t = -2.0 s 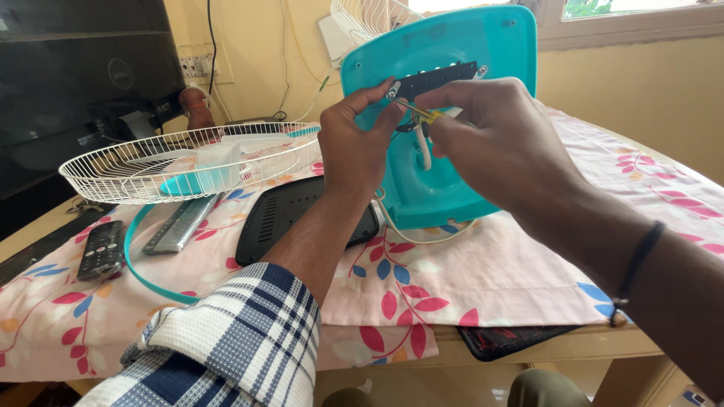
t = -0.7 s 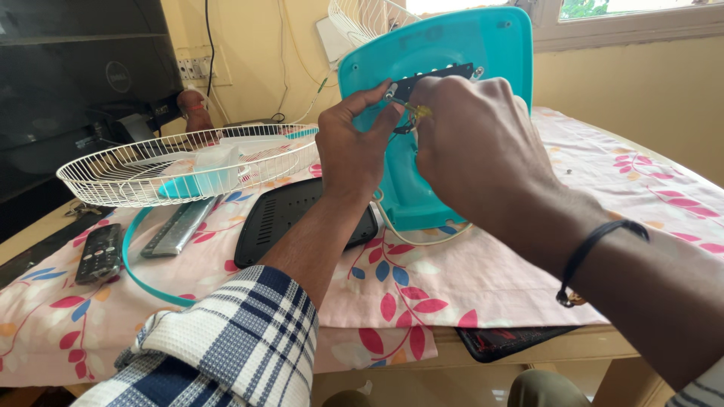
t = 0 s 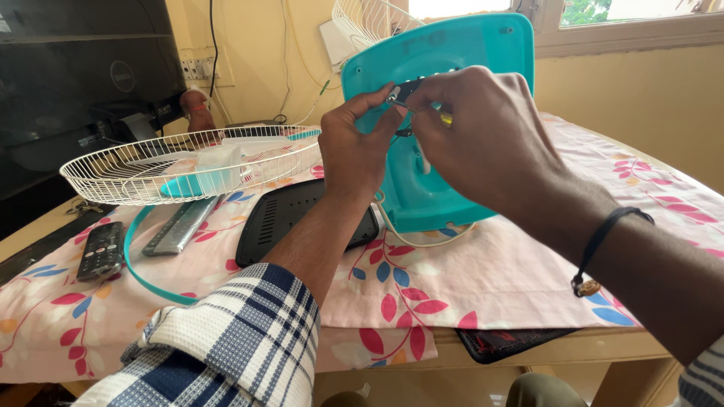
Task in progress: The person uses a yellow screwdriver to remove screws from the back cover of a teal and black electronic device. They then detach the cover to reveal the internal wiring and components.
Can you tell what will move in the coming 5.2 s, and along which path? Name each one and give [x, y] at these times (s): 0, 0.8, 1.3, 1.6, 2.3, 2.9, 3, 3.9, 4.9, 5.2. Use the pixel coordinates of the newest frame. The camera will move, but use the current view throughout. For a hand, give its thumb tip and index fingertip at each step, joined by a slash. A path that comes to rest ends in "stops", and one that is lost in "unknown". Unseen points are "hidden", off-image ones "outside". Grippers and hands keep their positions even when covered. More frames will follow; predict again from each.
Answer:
yellow screwdriver: [441, 115] [412, 111] [417, 112] [421, 116] [416, 120] [426, 116] [422, 111] [438, 115] [430, 109] [414, 119]
right hand: [427, 111]/[417, 109] [429, 130]/[419, 131] [429, 121]/[434, 127] [429, 130]/[416, 121] [432, 126]/[409, 111] [431, 128]/[428, 124] [432, 130]/[431, 132] [437, 125]/[423, 110] [429, 111]/[413, 95] [425, 127]/[393, 111]

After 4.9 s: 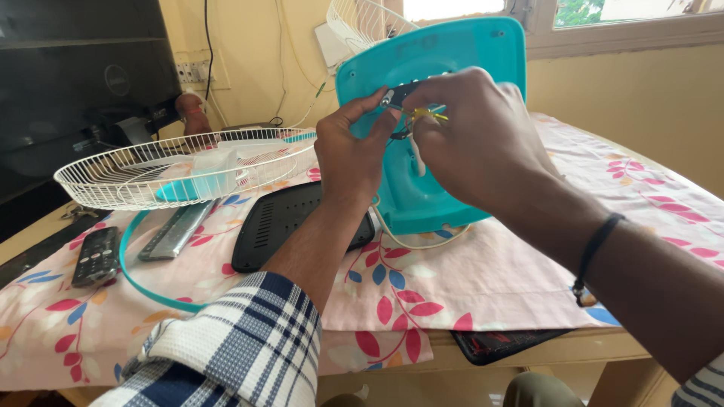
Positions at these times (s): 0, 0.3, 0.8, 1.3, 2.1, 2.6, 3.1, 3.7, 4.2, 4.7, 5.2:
yellow screwdriver: [421, 113] [405, 123] [412, 117] [419, 116] [407, 121] [415, 116] [413, 115] [427, 139] [414, 115] [406, 114] [403, 112]
right hand: [420, 115]/[403, 99] [415, 131]/[384, 115] [429, 119]/[429, 116] [416, 124]/[407, 108] [427, 131]/[411, 120] [425, 121]/[420, 105] [425, 119]/[428, 115] [424, 128]/[428, 146] [428, 115]/[429, 108] [410, 119]/[397, 107] [408, 107]/[417, 107]

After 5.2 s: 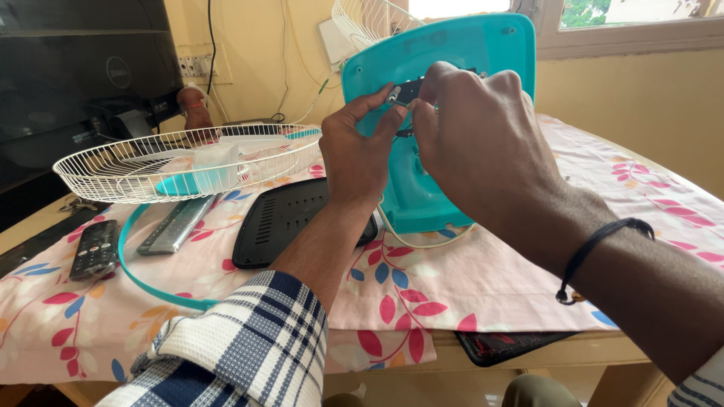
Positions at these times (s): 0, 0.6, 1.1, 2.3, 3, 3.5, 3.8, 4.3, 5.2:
yellow screwdriver: [412, 107] [418, 122] [431, 121] [431, 122] [430, 116] [427, 111] [435, 117] [440, 115] [420, 108]
right hand: [417, 103]/[426, 103] [430, 129]/[403, 116] [429, 131]/[432, 112] [434, 132]/[419, 110] [434, 128]/[418, 101] [442, 108]/[449, 107] [424, 117]/[427, 105] [432, 122]/[426, 101] [431, 112]/[420, 101]

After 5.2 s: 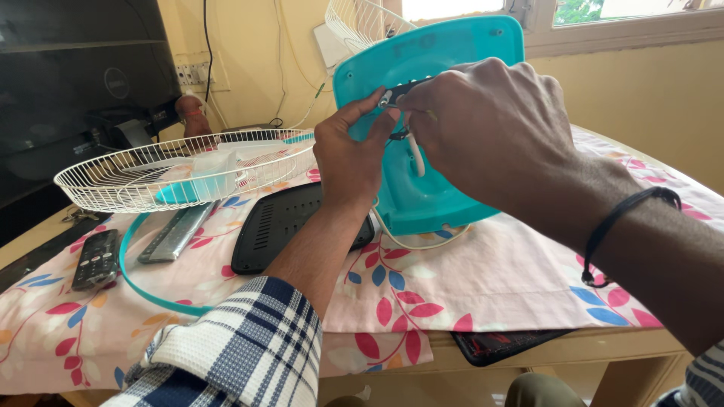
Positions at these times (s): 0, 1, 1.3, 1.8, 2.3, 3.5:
yellow screwdriver: [407, 113] [422, 127] [418, 115] [417, 116] [417, 117] [550, 203]
right hand: [418, 116]/[407, 106] [426, 142]/[419, 139] [428, 123]/[420, 111] [417, 123]/[399, 112] [423, 128]/[405, 109] [543, 213]/[542, 199]

